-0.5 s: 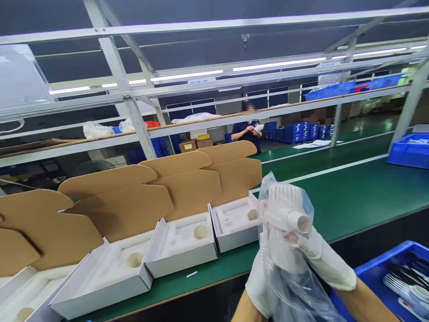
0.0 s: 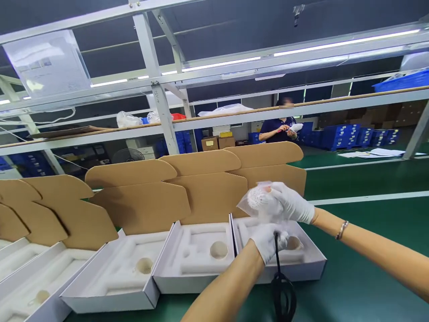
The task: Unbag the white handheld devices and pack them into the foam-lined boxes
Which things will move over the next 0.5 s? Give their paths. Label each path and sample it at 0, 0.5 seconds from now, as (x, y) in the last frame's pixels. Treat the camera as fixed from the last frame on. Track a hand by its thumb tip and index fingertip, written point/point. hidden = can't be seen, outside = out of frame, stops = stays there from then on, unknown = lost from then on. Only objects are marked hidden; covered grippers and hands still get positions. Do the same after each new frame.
white handheld device with black cord: (267, 207) (270, 232)
clear plastic bag: (261, 204) (274, 231)
right hand: (270, 211)/(264, 193) (278, 243)/(261, 225)

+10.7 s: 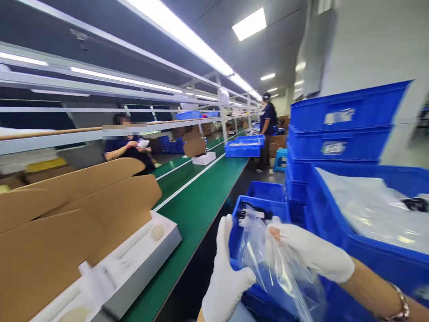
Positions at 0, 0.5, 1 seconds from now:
clear plastic bag: hidden (212, 276) (219, 289)
left hand: (256, 268)/(227, 223) (191, 266)/(188, 279) (190, 277)/(190, 289)

